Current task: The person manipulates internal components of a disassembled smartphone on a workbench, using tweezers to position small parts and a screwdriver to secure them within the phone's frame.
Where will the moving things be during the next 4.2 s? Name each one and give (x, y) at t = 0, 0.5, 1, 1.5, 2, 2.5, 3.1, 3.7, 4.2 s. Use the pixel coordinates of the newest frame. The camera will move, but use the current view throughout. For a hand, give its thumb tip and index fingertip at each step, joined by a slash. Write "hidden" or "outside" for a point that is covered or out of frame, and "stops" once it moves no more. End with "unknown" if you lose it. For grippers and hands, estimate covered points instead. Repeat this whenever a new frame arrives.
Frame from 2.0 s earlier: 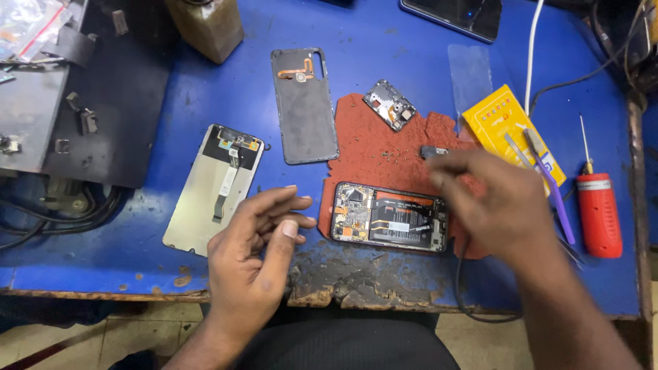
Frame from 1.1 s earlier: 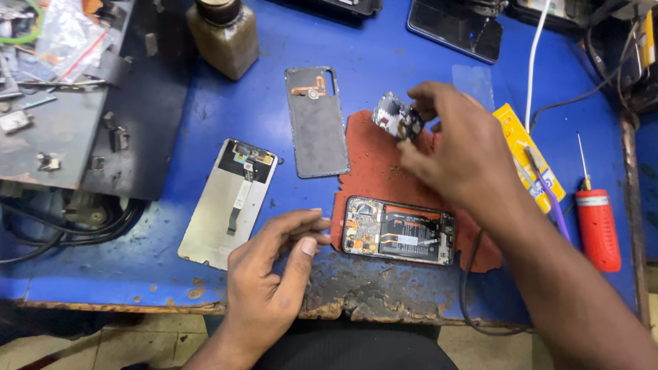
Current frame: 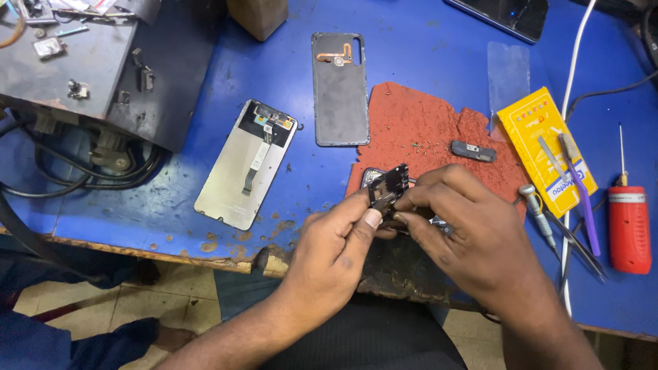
black motherboard cover plate: (389, 188) (380, 193) (386, 186) (382, 185) (382, 182) (396, 189) (413, 186) (418, 193) (414, 202)
metal tweezers: (574, 243) (574, 243) (574, 243) (574, 243) (574, 243) (574, 243) (618, 240) (531, 236) (523, 254)
left hand: (379, 213)/(383, 219) (366, 204)/(394, 192) (377, 210)/(393, 201) (376, 214)/(389, 202) (382, 214)/(383, 175) (393, 217)/(369, 139) (392, 206)/(381, 133) (404, 217)/(385, 145) (416, 231)/(387, 160)
right hand: (405, 222)/(407, 201) (417, 213)/(423, 200) (400, 217)/(410, 196) (402, 213)/(410, 197) (403, 212)/(410, 192) (496, 216)/(504, 199) (615, 232)/(602, 232) (497, 256)/(499, 230) (458, 238)/(480, 224)

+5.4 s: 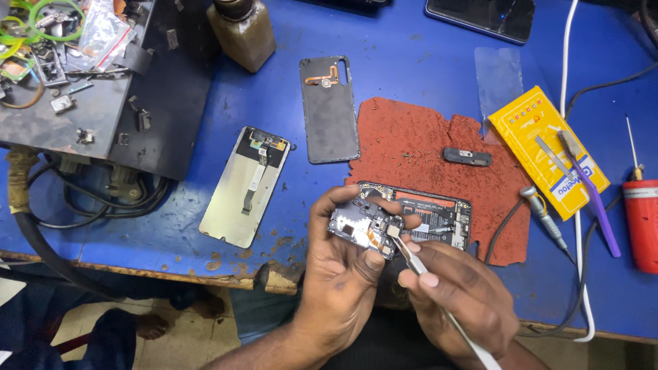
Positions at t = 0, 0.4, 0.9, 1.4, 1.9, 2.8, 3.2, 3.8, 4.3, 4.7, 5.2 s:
black motherboard cover plate: (365, 226) (364, 231) (358, 228) (368, 218) (363, 239) (356, 240) (346, 224) (350, 217) (360, 214) (362, 215) (357, 220)
metal tweezers: (447, 311) (429, 319) (520, 289) (466, 268) (447, 316) (422, 279) (441, 264) (527, 195) stops
thin steel scalpel blade: (552, 155) (552, 155) (552, 155) (552, 155) (552, 155) (552, 155) (552, 155) (537, 152) (436, 238) (396, 233) (390, 235)
purple toothbrush: (593, 193) (593, 193) (593, 193) (593, 193) (593, 193) (593, 193) (593, 193) (587, 148) (605, 201) stops
left hand: (380, 254)/(356, 189) (378, 257)/(356, 193) (361, 248)/(349, 183) (363, 218)/(358, 209) (353, 245)/(369, 188) (357, 249)/(367, 208) (338, 227)/(345, 191) (372, 251)/(341, 177) (381, 243)/(348, 181) (382, 244)/(346, 184) (378, 246)/(342, 190)
right hand: (403, 276)/(436, 271) (389, 284)/(420, 288) (465, 274)/(474, 258) (405, 241)/(422, 220) (401, 262)/(408, 251) (374, 253)/(393, 246) (389, 253)/(406, 231) (546, 159)/(553, 154) (453, 247)/(471, 236) (406, 244)/(414, 226) (398, 246)/(404, 228)

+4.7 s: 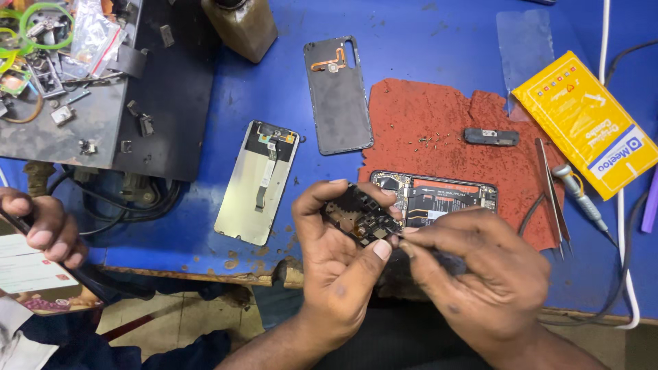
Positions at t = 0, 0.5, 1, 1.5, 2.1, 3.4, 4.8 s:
black motherboard cover plate: (361, 217) (355, 222) (349, 223) (349, 231) (353, 239) (350, 228) (351, 237)
thin steel scalpel blade: (397, 237) (388, 242) (378, 238) (378, 249) (387, 260) (393, 248) (391, 255)
left hand: (385, 246)/(341, 184) (381, 249)/(336, 192) (372, 249)/(329, 195) (372, 255)/(333, 203) (376, 266)/(337, 216) (376, 256)/(328, 203) (374, 264)/(333, 210)
right hand: (414, 245)/(420, 227) (404, 247)/(408, 229) (389, 242)/(396, 233) (402, 257)/(403, 242) (403, 273)/(410, 258) (399, 263)/(402, 250) (397, 274)/(408, 259)

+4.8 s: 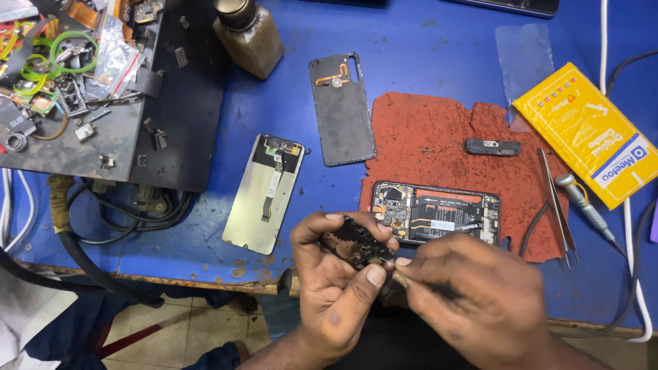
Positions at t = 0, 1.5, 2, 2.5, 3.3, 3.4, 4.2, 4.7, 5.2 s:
black motherboard cover plate: (356, 245) (362, 252) (364, 255) (368, 258) (367, 254) (365, 249) (358, 247) (368, 257) (369, 241)
thin steel scalpel blade: (391, 262) (393, 270) (396, 278) (400, 280) (398, 277) (394, 269) (390, 266) (400, 277) (415, 259)
left hand: (379, 271)/(338, 219) (383, 277)/(348, 230) (385, 284)/(349, 233) (388, 286)/(353, 234) (388, 281)/(353, 232) (387, 277)/(350, 222) (377, 271)/(342, 221) (385, 281)/(357, 233) (378, 270)/(351, 205)
right hand: (402, 281)/(412, 266) (422, 297)/(415, 276) (421, 301)/(415, 286) (418, 301)/(422, 294) (417, 296)/(418, 286) (416, 291)/(416, 277) (410, 286)/(411, 270) (420, 295)/(419, 294) (435, 275)/(436, 264)

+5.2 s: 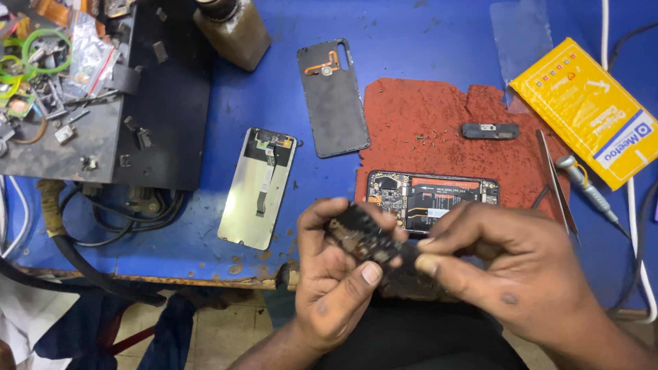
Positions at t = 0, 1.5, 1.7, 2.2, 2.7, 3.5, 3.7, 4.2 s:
black motherboard cover plate: (362, 236) (358, 220) (359, 220) (361, 220) (354, 224) (347, 225) stops
thin steel scalpel blade: (411, 253) (401, 237) (401, 236) (402, 235) (392, 238) (376, 234) (378, 236) (382, 240)
left hand: (372, 267)/(341, 199) (361, 248)/(345, 172) (361, 247)/(345, 172) (365, 247)/(348, 175) (357, 248)/(339, 184) (346, 232)/(333, 187) (344, 235)/(331, 188) (337, 242)/(330, 185)
right hand: (432, 269)/(433, 257) (415, 249)/(414, 229) (415, 249)/(414, 229) (415, 248)/(414, 228) (406, 250)/(405, 228) (388, 248)/(387, 232) (391, 247)/(389, 234) (395, 254)/(390, 241)

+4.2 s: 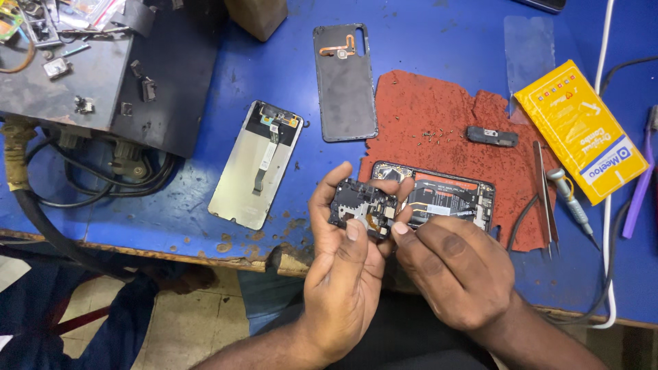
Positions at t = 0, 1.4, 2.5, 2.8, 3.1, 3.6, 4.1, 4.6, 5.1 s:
black motherboard cover plate: (363, 209) (364, 212) (372, 223) (370, 226) (371, 224) (373, 223) (362, 215) (367, 217) (369, 219)
thin steel scalpel blade: (392, 225) (408, 228) (395, 253) (393, 256) (417, 253) (411, 252) (493, 201) (433, 235) (401, 238)
left hand: (353, 222)/(344, 166) (348, 227)/(348, 161) (343, 223)/(374, 171) (341, 226)/(372, 176) (340, 224)/(370, 175) (340, 221)/(373, 174) (348, 239)/(350, 160) (367, 243)/(359, 164) (373, 249)/(363, 171)
right hand: (401, 241)/(403, 225) (423, 237)/(430, 222) (419, 261)/(406, 243) (406, 270)/(408, 249) (404, 272)/(406, 254) (425, 257)/(430, 244) (512, 203)/(511, 190) (452, 247)/(461, 231) (413, 246)/(419, 231)

